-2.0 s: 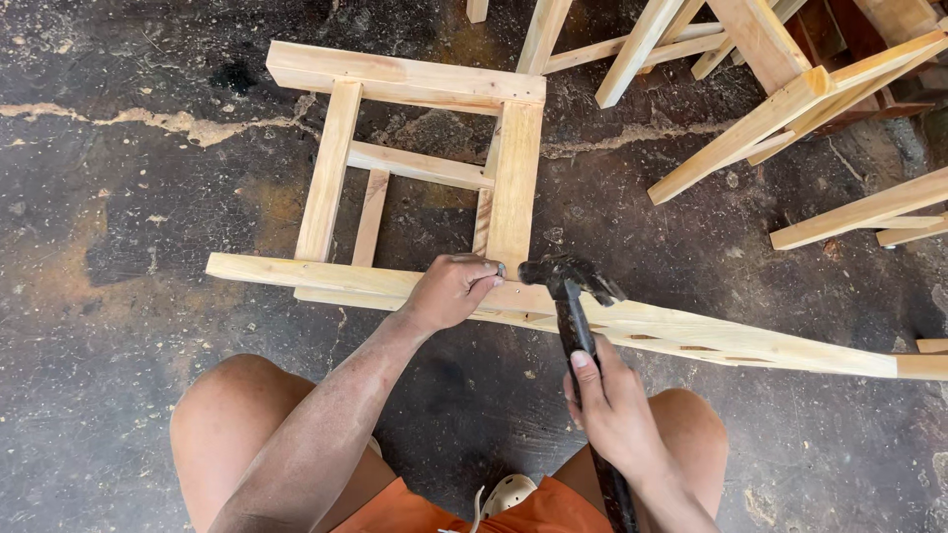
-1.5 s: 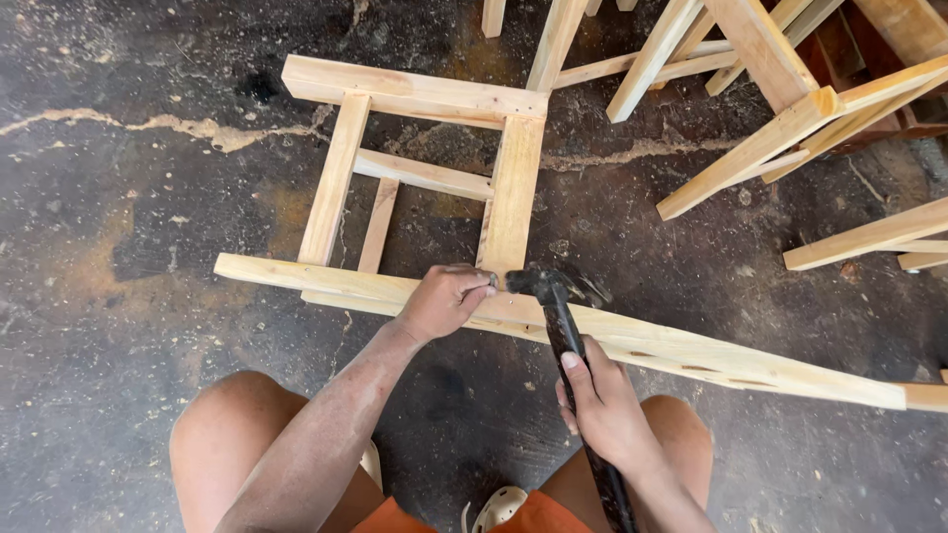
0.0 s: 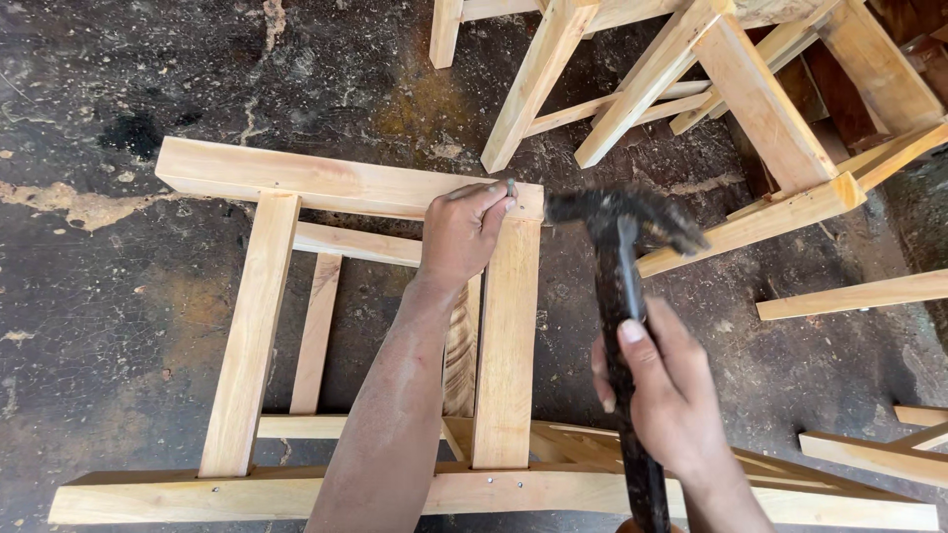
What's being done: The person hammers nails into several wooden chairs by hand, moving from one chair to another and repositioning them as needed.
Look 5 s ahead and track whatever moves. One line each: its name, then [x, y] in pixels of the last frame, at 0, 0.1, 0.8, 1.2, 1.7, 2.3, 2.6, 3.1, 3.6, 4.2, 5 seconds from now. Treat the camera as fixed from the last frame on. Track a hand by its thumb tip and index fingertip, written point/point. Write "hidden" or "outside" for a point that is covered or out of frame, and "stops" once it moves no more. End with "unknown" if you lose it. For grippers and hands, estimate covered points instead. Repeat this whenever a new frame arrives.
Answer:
black claw hammer: [621, 296] [635, 270] [584, 259] [596, 284] [581, 255] [555, 248] [572, 240] [557, 255] [593, 297] [586, 266] [582, 240]
small metal nails: [510, 190] [512, 191] [503, 200] [500, 193] [499, 198] [454, 165] [460, 170] [463, 170] [495, 188] [503, 191] [503, 194]
left hand: [509, 197]/[508, 183] [507, 200]/[511, 186] [496, 203]/[504, 190] [497, 202]/[503, 191] [499, 204]/[504, 192] [457, 175]/[458, 162] [460, 180]/[461, 168] [463, 180]/[465, 167] [496, 195]/[502, 185] [498, 198]/[504, 188] [502, 204]/[507, 195]
right hand: [630, 322]/[609, 332] [635, 299]/[612, 301] [575, 269]/[583, 272] [591, 294]/[592, 304] [575, 269]/[584, 265] [557, 273]/[571, 269] [567, 272]/[587, 274] [556, 276]/[582, 266] [576, 304]/[590, 314] [575, 285]/[575, 274] [572, 271]/[596, 257]

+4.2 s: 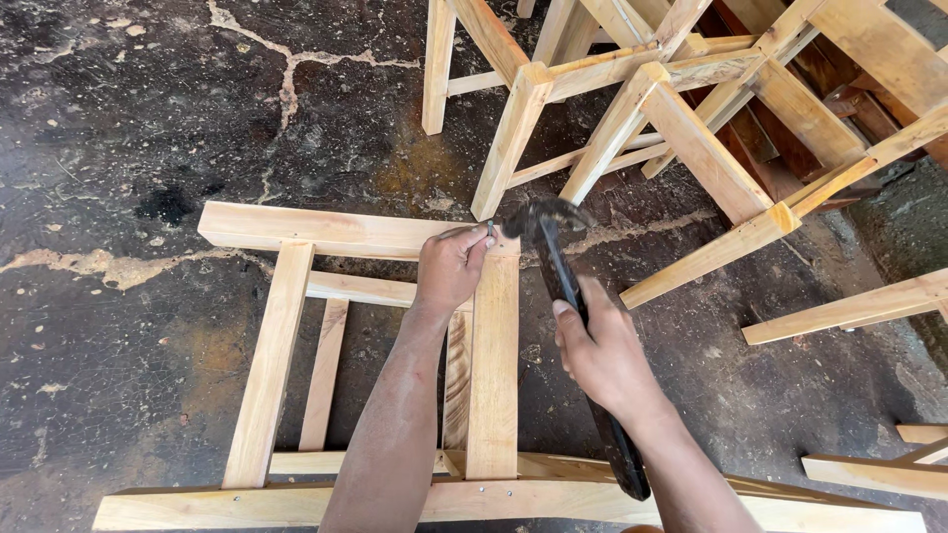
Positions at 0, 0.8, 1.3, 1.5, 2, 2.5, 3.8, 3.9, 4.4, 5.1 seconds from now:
black claw hammer: [566, 289] [560, 267] [614, 257] [586, 240] [591, 305] [581, 302] [571, 266] [587, 277] [660, 232] [627, 224]
small metal nails: [490, 230] [490, 232] [492, 227] [490, 228] [500, 228] [499, 226] [502, 220] [498, 224] [502, 226] [461, 201]
left hand: [486, 236]/[491, 227] [490, 241]/[494, 233] [488, 239]/[495, 229] [486, 241]/[493, 230] [500, 233]/[506, 225] [501, 236]/[504, 227] [502, 236]/[505, 223] [498, 232]/[504, 221] [501, 232]/[503, 224] [458, 215]/[458, 203]
right hand: [558, 306]/[558, 297] [553, 294]/[574, 281] [599, 295]/[607, 274] [563, 276]/[590, 259] [580, 325]/[597, 312] [570, 320]/[587, 316] [564, 300]/[592, 274] [578, 309]/[600, 292] [624, 285]/[645, 271] [593, 277]/[608, 268]

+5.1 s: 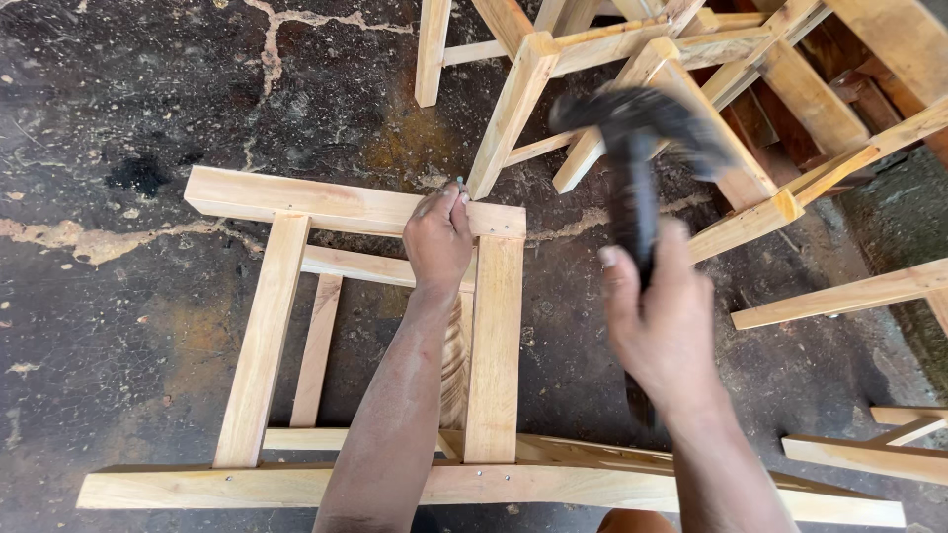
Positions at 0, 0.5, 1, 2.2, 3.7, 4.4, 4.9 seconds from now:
black claw hammer: [634, 215] [610, 239] [579, 245] [592, 284] [727, 225] [624, 259] [574, 259]
small metal nails: [461, 185] [460, 188] [460, 187] [505, 210] [513, 219] stops
left hand: [457, 199]/[457, 187] [459, 202]/[460, 192] [460, 201]/[460, 193] [510, 220]/[510, 211] [505, 228]/[509, 216] [503, 219]/[510, 211] [510, 224]/[513, 215]
right hand: [598, 268]/[612, 259] [589, 278]/[606, 270] [580, 263]/[599, 259] [576, 301]/[591, 316] [662, 268]/[697, 229] [606, 301]/[617, 263] [577, 289]/[599, 272]

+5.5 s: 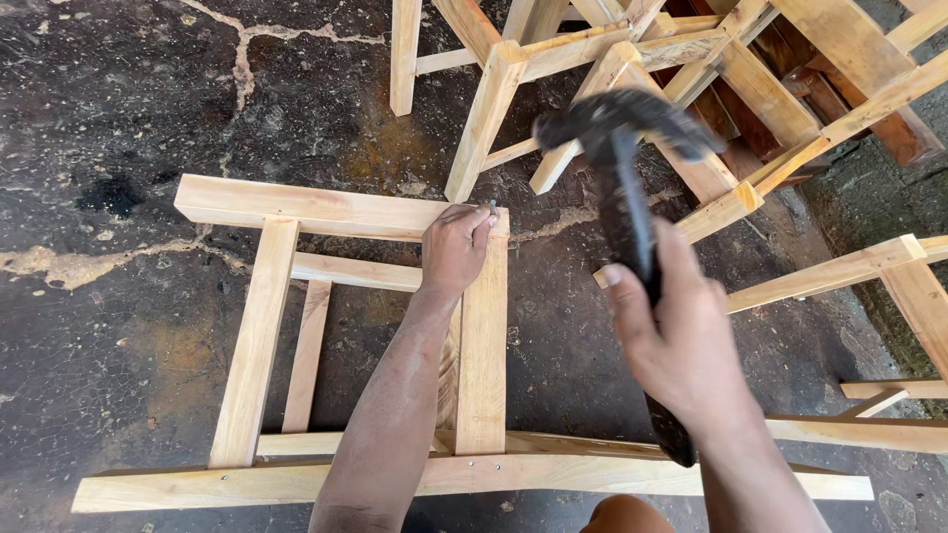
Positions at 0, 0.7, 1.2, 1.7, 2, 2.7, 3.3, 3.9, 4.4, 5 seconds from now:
black claw hammer: [631, 230] [591, 251] [546, 250] [571, 336] [567, 364] [543, 395] [558, 394] [581, 302] [572, 294] [595, 315]
small metal nails: [492, 209] [492, 209] [494, 214] [480, 194] [460, 192] [473, 215] [485, 235] [495, 239] stops
left hand: [489, 218]/[491, 211] [488, 218]/[494, 210] [492, 220]/[497, 213] [483, 206]/[489, 198] [467, 205]/[473, 196] [448, 254]/[446, 252] [466, 237]/[471, 227] [485, 242]/[483, 238] stops
right hand: [607, 280]/[621, 244] [579, 285]/[594, 261] [539, 276]/[561, 250] [553, 352]/[559, 363] [557, 357]/[549, 362] [529, 371]/[528, 373] [541, 402]/[539, 393] [571, 317]/[572, 322] [558, 311]/[561, 283] [579, 326]/[586, 325]

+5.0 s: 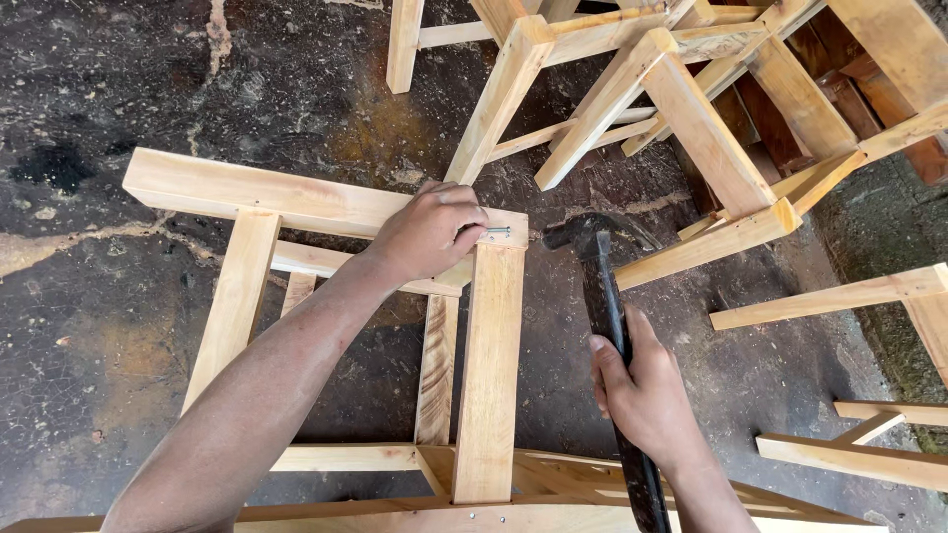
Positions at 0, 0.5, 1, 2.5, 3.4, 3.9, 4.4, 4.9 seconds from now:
black claw hammer: [609, 326] [772, 273] [595, 321] [664, 264] [617, 413] [636, 422] [608, 367] [549, 445]
small metal nails: [496, 231] [494, 231] [493, 229] [480, 229] [468, 213] [456, 287] [552, 372] hidden
left hand: [484, 231]/[483, 232] [478, 233]/[475, 234] [478, 230]/[479, 227] [468, 232]/[465, 232] [453, 229]/[466, 211] [455, 304]/[468, 306] [619, 409]/[597, 370] [553, 375]/[550, 380]
right hand: [591, 338]/[597, 337] [718, 316]/[735, 305] [586, 344]/[595, 333] [619, 322]/[636, 296] [600, 400]/[602, 396] [616, 408]/[616, 403] [577, 413]/[589, 360] [657, 385]/[645, 382]

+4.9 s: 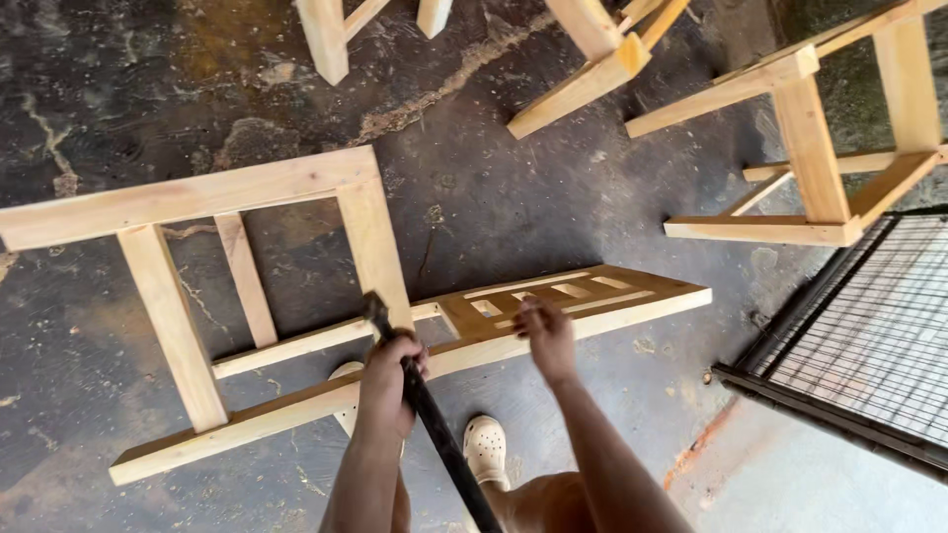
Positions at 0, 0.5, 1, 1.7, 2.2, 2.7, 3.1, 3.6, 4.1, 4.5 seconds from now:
black claw hammer: [421, 400] [472, 392] [510, 404] outside outside outside outside outside outside outside
light wooden chair frame: [407, 348] [388, 371] [300, 385] [94, 525] outside outside [109, 388] [224, 257] [251, 246] [280, 243]
left hand: [420, 343]/[419, 347] [477, 367]/[475, 370] [530, 402]/[514, 392] outside outside outside outside outside outside outside
right hand: [526, 307]/[521, 301] [676, 260]/[687, 256] [663, 291]/[657, 279] outside outside outside unknown

